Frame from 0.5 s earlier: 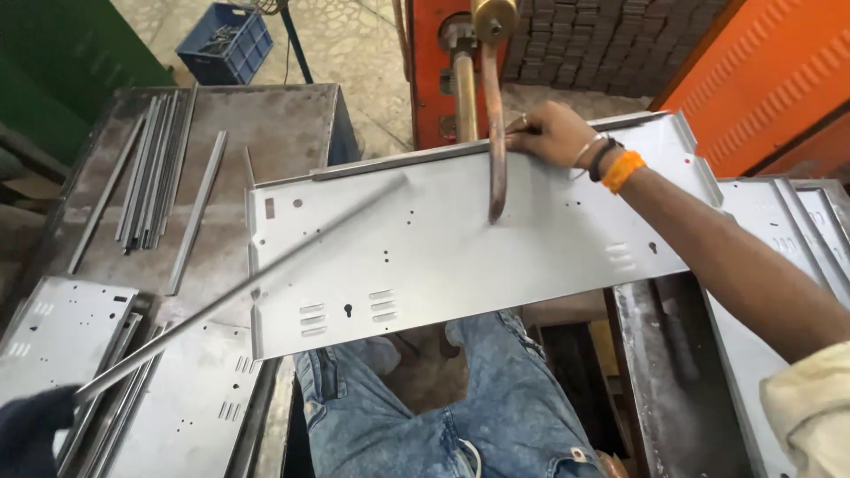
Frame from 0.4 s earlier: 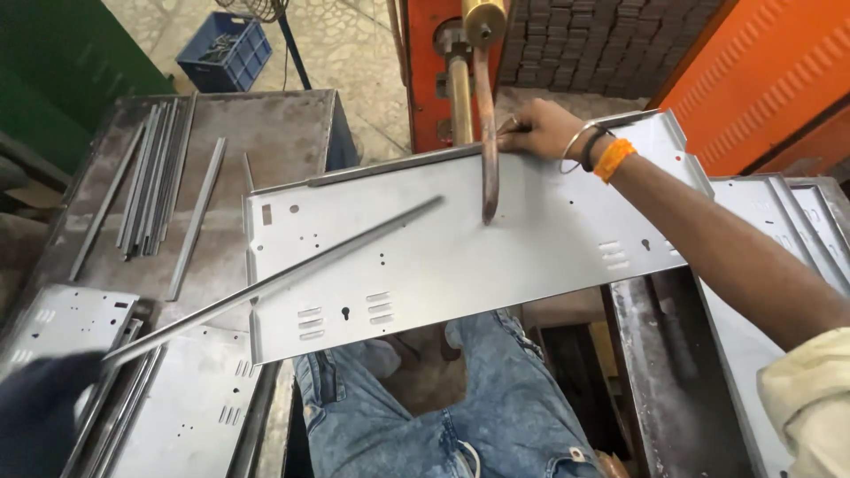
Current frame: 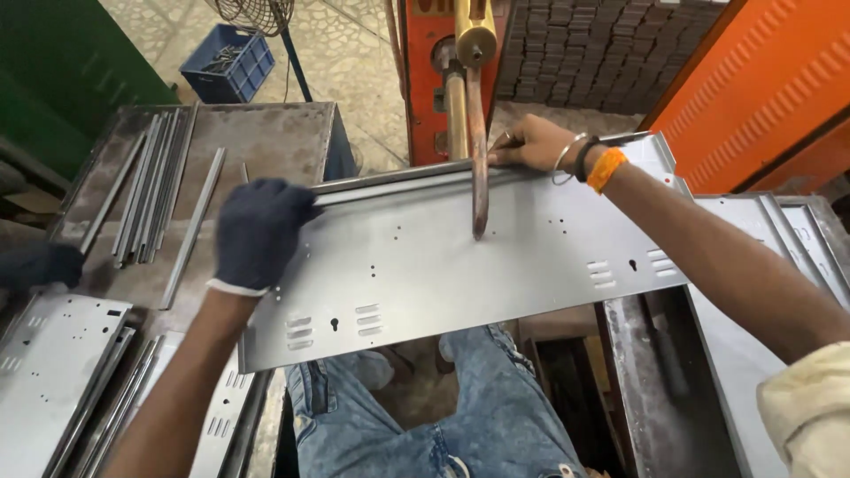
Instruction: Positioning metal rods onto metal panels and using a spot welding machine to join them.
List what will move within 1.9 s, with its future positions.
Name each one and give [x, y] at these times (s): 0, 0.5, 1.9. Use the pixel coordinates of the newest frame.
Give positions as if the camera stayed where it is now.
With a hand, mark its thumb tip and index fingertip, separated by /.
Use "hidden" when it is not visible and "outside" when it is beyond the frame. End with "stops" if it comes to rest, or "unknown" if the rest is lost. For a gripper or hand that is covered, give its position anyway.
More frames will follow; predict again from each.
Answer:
long thin grey metal rod: [445, 179] [460, 171] [458, 175]
left hand: [315, 210]/[306, 209] [283, 175]/[290, 184] [280, 184]/[288, 161]

